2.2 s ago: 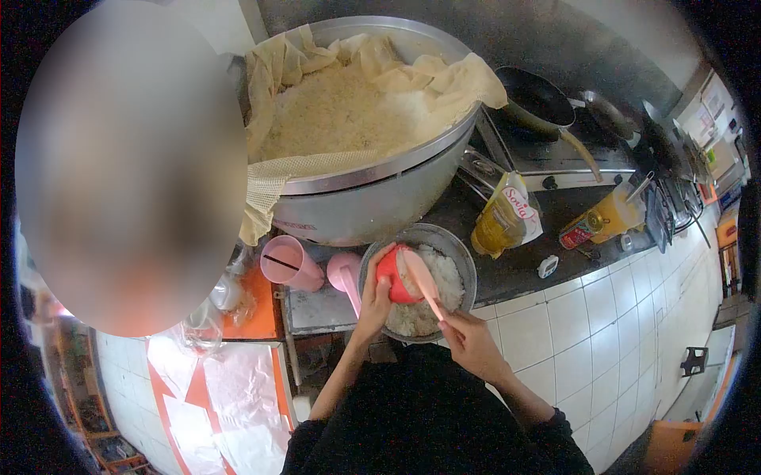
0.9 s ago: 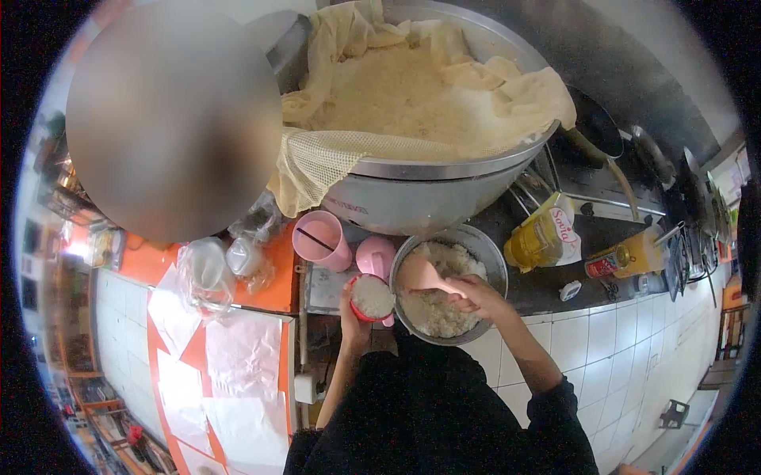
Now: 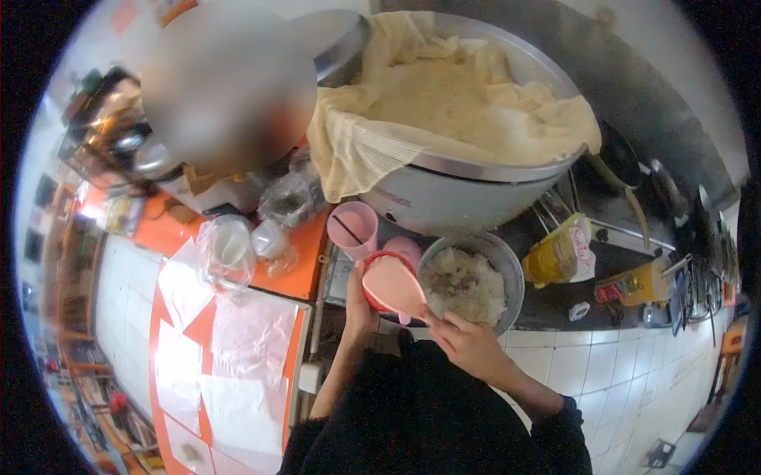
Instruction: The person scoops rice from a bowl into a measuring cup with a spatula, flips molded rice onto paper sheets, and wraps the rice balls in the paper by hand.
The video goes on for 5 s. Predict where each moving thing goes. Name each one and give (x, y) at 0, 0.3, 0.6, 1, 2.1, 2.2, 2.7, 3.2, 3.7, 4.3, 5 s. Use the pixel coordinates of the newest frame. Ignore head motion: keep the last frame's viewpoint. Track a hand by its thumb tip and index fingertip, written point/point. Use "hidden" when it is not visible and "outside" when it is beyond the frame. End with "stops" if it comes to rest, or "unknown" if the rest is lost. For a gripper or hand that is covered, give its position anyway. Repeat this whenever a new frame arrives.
red measuring cup: (385, 280) (317, 294) (228, 353) (204, 398) (167, 363) (166, 364) (143, 373) (216, 352) (389, 282) (430, 275) (425, 261)
peach plastic rice spatula: (400, 291) (358, 304) (244, 356) (202, 394) (216, 389) (219, 391) (217, 386) (295, 314) (465, 307) (461, 267) (475, 286)
molded rice ball: (345, 292) (324, 291) (258, 351) (213, 392) hidden hidden (178, 362) stops
left hand: (352, 264)/(379, 256) (279, 300)/(291, 278) (209, 362)/(217, 340) (190, 407)/(196, 385) (175, 356)/(157, 356) (173, 358)/(155, 359) (139, 373)/(141, 372) (203, 352)/(217, 327) (360, 279)/(411, 270) (434, 286)/(415, 258) (407, 268)/(403, 240)
right hand: (434, 333)/(422, 315) (386, 341)/(380, 320) (283, 380)/(261, 363) (230, 399)/(210, 393) (225, 395)/(219, 389) (228, 398)/(222, 391) (228, 397)/(222, 387) (319, 338)/(319, 325) (492, 343)/(491, 332) (472, 278)/(479, 276) (491, 291)/(494, 289)

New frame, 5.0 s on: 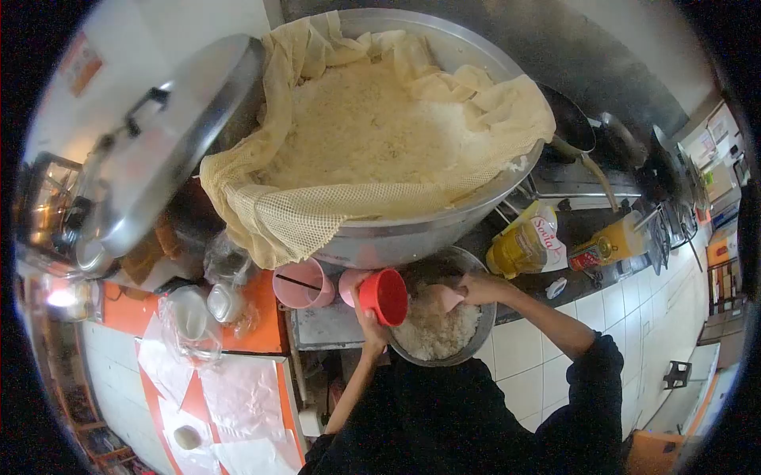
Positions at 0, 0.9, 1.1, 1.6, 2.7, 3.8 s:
red measuring cup: (384, 297) (378, 305) (358, 298) (431, 309) (431, 318) (440, 320)
peach plastic rice spatula: (444, 298) (419, 304) (431, 299) (452, 309) (465, 338) (485, 307)
left hand: (367, 314)/(356, 278) (372, 314)/(368, 285) (349, 314)/(340, 288) (432, 315)/(421, 291) (431, 337)/(420, 292) (435, 353)/(421, 294)
right hand: (462, 300)/(464, 295) (428, 298)/(430, 301) (448, 294)/(450, 297) (464, 348)/(463, 330) (491, 368)/(484, 357) (496, 346)/(493, 331)

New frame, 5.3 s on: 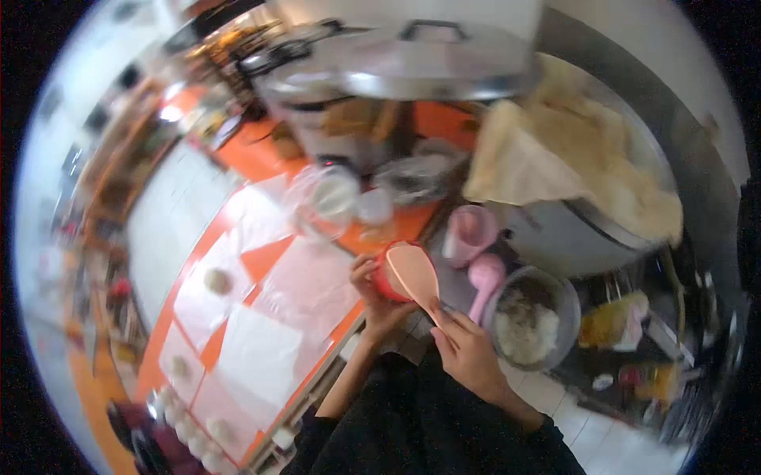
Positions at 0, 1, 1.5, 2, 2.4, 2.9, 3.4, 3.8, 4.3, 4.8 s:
red measuring cup: (396, 272) (221, 265) (249, 209) (236, 221) (341, 247) (473, 299) (490, 280) (497, 278) (485, 277) (486, 289)
peach plastic rice spatula: (417, 280) (307, 287) (350, 307) (350, 311) (517, 292) (559, 320) (526, 342) (522, 340) (511, 321) (527, 318)
translucent wrapping paper sheet: (259, 211) (259, 211) (259, 218) (252, 232) stops
molded rice ball: hidden (229, 260) (237, 249) (244, 238) (249, 231) stops
left hand: (428, 292)/(371, 263) (209, 268)/(217, 257) (260, 210)/(243, 197) (248, 223)/(228, 211) (335, 249)/(336, 229) (475, 292)/(473, 282) (494, 277)/(489, 262) (504, 272)/(498, 257) (488, 271)/(484, 262) (491, 283)/(486, 270)
right hand: (437, 330)/(434, 305) (317, 316)/(321, 300) (349, 332)/(361, 322) (355, 336)/(362, 320) (523, 336)/(527, 324) (563, 323)/(565, 325) (545, 346)/(546, 346) (533, 354)/(529, 360) (517, 336)/(521, 341) (547, 325)/(547, 325)

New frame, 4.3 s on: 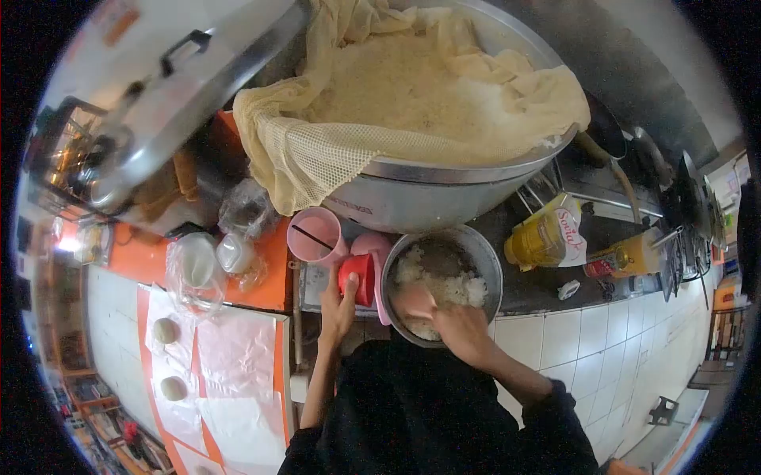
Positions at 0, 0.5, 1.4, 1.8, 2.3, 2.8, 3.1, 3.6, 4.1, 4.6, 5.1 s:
red measuring cup: (357, 279) (364, 292) (372, 298) (372, 294) (377, 299) (366, 299) (426, 289) (435, 286) (432, 293) (434, 296) (431, 290)
peach plastic rice spatula: (417, 303) (432, 295) (427, 285) (433, 289) (437, 286) (476, 274) (497, 268) (486, 280) (465, 305) stops
molded rice ball: hidden hidden hidden hidden hidden hidden hidden (446, 269) (440, 282) (445, 294) (440, 295)
left hand: (353, 276)/(349, 261) (364, 286)/(356, 269) (375, 289)/(368, 278) (374, 285)/(370, 273) (382, 292)/(372, 279) (353, 296)/(352, 280) (414, 269)/(432, 269) (410, 277)/(426, 263) (418, 278)/(424, 269) (420, 278)/(429, 268) (423, 277)/(426, 261)
right hand: (431, 318)/(442, 318) (459, 292)/(461, 289) (433, 291)/(446, 299) (432, 289)/(436, 288) (440, 288)/(440, 289) (488, 276)/(488, 277) (513, 281)/(496, 275) (509, 328)/(503, 302) (488, 350)/(477, 319) (498, 344)/(494, 319) (496, 342)/(492, 313)

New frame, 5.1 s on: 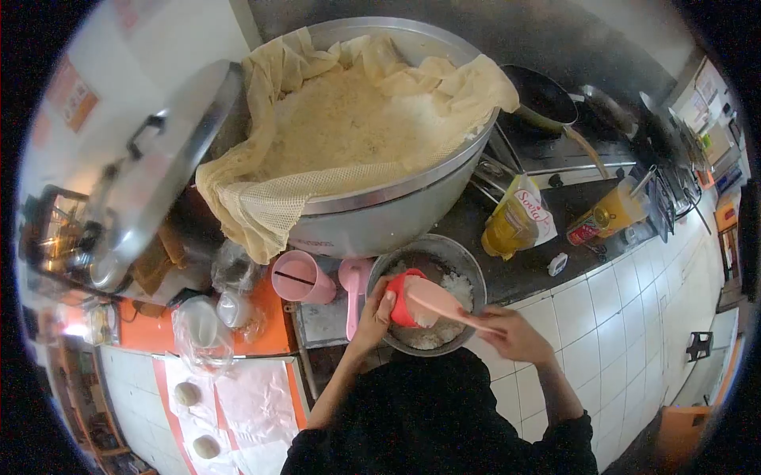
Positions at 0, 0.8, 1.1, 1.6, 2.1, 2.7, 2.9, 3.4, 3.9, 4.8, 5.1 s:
red measuring cup: (408, 300) (397, 297) (378, 306) (272, 391) (275, 474) outside (270, 472) (261, 465) (229, 474) (333, 350) (377, 298)
peach plastic rice spatula: (442, 303) (454, 283) (395, 305) (288, 382) (247, 462) outside (252, 474) (248, 469) (196, 457) (421, 278) (418, 303)
white wrapping paper sheet: (265, 460) (265, 460) (265, 460) (265, 460) (265, 460) (265, 460) (283, 474) (278, 470) (271, 464) stops
molded rice ball: (420, 303) (403, 296) (376, 310) (283, 387) (285, 453) hidden hidden hidden (267, 452) stops
left hand: (396, 290)/(398, 275) (416, 328)/(374, 275) (404, 330)/(348, 294) (312, 396)/(245, 395) outside outside outside outside outside (309, 362)/(323, 331) (383, 310)/(364, 281)
right hand: (482, 333)/(469, 307) (475, 329)/(468, 308) (423, 355)/(411, 318) (345, 387)/(326, 377) (269, 449)/(273, 467) outside/(252, 473) outside/(255, 466) (274, 468)/(247, 461) outside/(221, 461) (442, 290)/(444, 281) (435, 300)/(434, 297)

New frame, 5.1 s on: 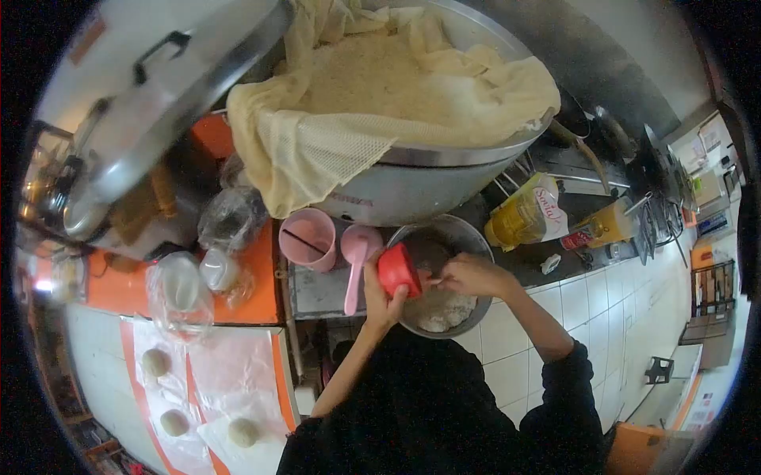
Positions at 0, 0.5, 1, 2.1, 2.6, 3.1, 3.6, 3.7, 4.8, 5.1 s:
red measuring cup: (398, 271) (388, 263) (383, 263) (397, 257) (398, 259) (391, 254) (431, 265) (430, 265) (430, 277) (431, 278)
peach plastic rice spatula: (430, 281) (420, 288) (453, 279) (411, 300) (433, 283) (428, 288) (453, 265) (452, 269) (457, 286) (461, 273)
left hand: (407, 283)/(383, 251) (378, 279)/(363, 247) (392, 281)/(369, 241) (396, 286)/(379, 234) (398, 285)/(374, 237) (392, 279)/(363, 237) (438, 292)/(415, 249) (437, 292)/(416, 250) (428, 300)/(417, 248) (427, 310)/(418, 250)
right hand: (449, 280)/(447, 277) (436, 283)/(436, 279) (475, 273)/(472, 273) (425, 296)/(424, 294) (443, 278)/(457, 281) (435, 280)/(452, 286) (468, 302)/(468, 300) (464, 309)/(464, 306) (479, 327)/(471, 312) (480, 310)/(469, 304)

